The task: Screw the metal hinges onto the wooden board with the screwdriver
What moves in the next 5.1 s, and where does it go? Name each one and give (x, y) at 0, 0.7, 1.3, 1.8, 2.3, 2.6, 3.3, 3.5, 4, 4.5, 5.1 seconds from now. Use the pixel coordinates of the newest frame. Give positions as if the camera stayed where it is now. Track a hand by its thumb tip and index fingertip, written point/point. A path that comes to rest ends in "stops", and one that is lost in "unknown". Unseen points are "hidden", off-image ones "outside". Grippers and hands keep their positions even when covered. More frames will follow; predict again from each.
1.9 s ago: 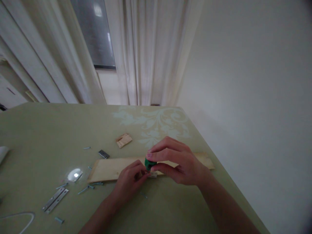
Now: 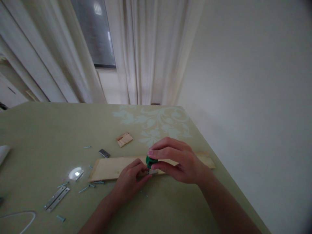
left hand: (149, 174)/(148, 172) (149, 174)/(148, 173) (147, 174)/(145, 174) (148, 173)/(145, 176) (147, 174)/(146, 173) (147, 175)/(145, 179) (149, 175)/(147, 175) (149, 174)/(147, 175) (150, 175)/(148, 174) (150, 174)/(145, 178) (150, 174)/(147, 175)

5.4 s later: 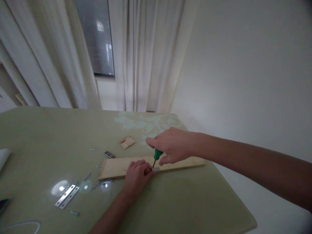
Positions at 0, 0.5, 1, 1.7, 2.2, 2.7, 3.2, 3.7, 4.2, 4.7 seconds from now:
right hand: (157, 160)/(155, 148) (157, 162)/(157, 145) (149, 160)/(157, 145) (156, 160)/(159, 146) (152, 162)/(150, 150) (156, 161)/(151, 150) (157, 161)/(150, 147) (153, 159)/(150, 149) (154, 160)/(152, 150) (153, 157)/(153, 147)

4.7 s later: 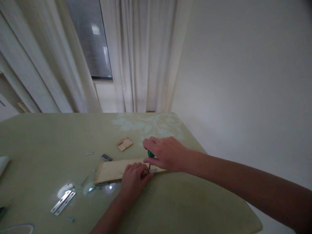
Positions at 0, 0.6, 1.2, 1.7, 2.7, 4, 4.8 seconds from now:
green-handled screwdriver: (151, 155) (151, 154) (157, 156) (172, 145) (166, 185) (170, 185) (170, 185)
right hand: (146, 159)/(146, 149) (144, 160)/(147, 151) (147, 157)/(148, 146) (164, 141)/(170, 132) (161, 198)/(159, 179) (162, 175)/(163, 171) (165, 170)/(163, 156)

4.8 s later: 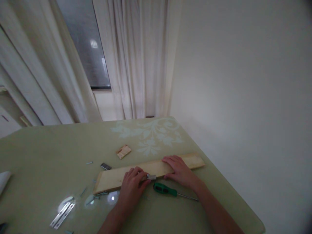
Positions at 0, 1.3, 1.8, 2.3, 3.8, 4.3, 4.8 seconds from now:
small metal screw: (146, 198) (146, 198) (146, 198) (146, 198) (155, 169) stops

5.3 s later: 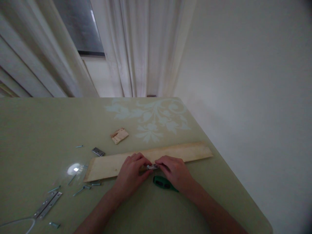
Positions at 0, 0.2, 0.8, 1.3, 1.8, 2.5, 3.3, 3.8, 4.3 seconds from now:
green-handled screwdriver: (167, 185) (167, 185) (160, 182) (175, 149) (166, 143) (163, 150) (160, 160) (162, 156) (160, 157)
right hand: (158, 164)/(154, 165) (157, 167)/(153, 168) (160, 183)/(161, 172) (177, 153)/(173, 130) (167, 146)/(161, 127) (160, 163)/(156, 142) (162, 169)/(152, 154) (166, 164)/(159, 152) (159, 164)/(160, 156)

